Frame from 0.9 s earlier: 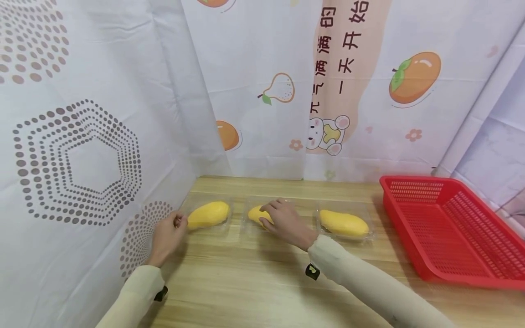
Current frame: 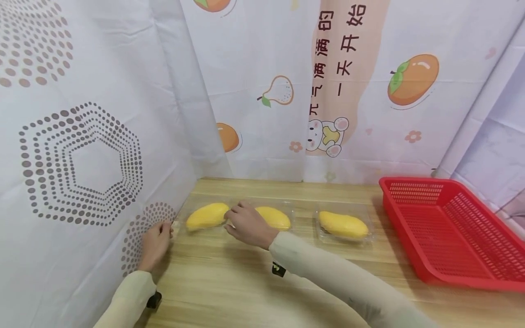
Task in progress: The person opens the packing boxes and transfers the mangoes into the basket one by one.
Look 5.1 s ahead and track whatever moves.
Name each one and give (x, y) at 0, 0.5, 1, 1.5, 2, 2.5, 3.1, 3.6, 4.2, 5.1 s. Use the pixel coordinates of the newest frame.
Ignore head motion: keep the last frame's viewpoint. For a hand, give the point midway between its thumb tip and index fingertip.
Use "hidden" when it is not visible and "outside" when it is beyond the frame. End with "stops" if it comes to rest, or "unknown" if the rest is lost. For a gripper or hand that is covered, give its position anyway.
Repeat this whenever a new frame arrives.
left hand: (164, 228) (166, 229) (170, 231) (173, 230) (175, 230) stops
right hand: (222, 225) (204, 228) (197, 234) (194, 237) (189, 234) (175, 234) (172, 236) (172, 232) (173, 228) (176, 225)

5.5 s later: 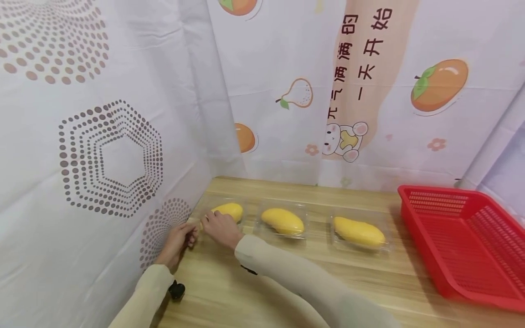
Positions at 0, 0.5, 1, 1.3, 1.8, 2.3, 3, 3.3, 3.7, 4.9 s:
right hand: (205, 224) (218, 226) (223, 225) (221, 223) (224, 213) (223, 199) (234, 183) (236, 180) (241, 178) (248, 206)

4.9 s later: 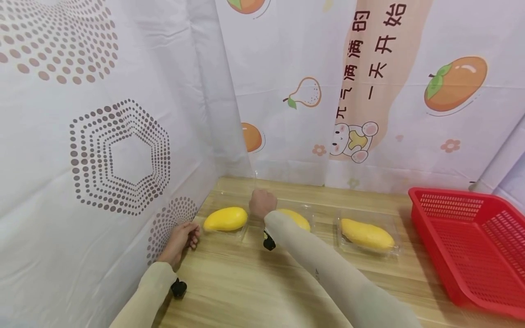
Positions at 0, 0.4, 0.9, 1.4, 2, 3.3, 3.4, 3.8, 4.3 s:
right hand: (254, 205) (253, 208) (252, 209) (253, 209) (231, 214) (229, 226) (229, 226) (229, 225) (229, 219)

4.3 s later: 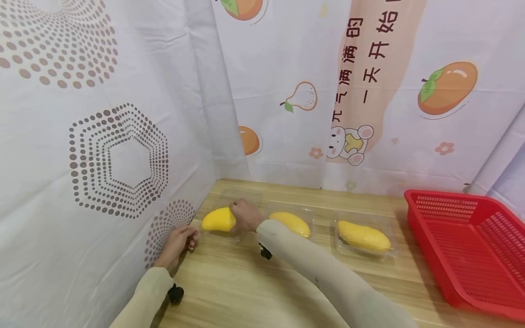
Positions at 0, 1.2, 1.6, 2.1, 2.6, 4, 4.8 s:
yellow mango: (222, 219) (227, 211) (227, 212) (232, 210) (236, 207) (255, 202) (267, 198)
right hand: (227, 222) (233, 216) (234, 216) (239, 213) (244, 211) (262, 205) (274, 202)

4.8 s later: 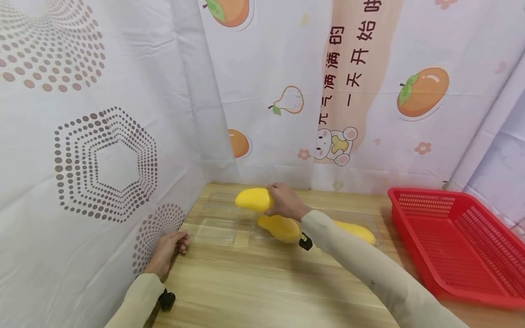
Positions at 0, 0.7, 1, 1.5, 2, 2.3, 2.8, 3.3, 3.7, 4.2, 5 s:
yellow mango: (257, 200) (271, 197) (275, 197) (283, 196) (294, 195) (302, 193) (314, 191) (328, 189) (336, 190) (346, 190) (360, 190)
right hand: (263, 202) (278, 201) (282, 201) (292, 200) (303, 200) (312, 199) (323, 197) (337, 196) (345, 198) (355, 200) (369, 201)

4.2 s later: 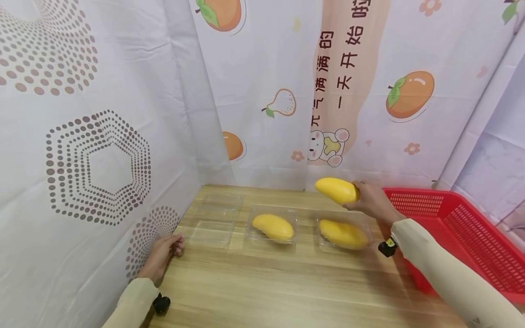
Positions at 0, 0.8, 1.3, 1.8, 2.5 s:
yellow mango: (338, 190) (351, 190) (361, 188) (374, 187) (397, 186)
right hand: (347, 199) (360, 201) (370, 199) (381, 199) (403, 198)

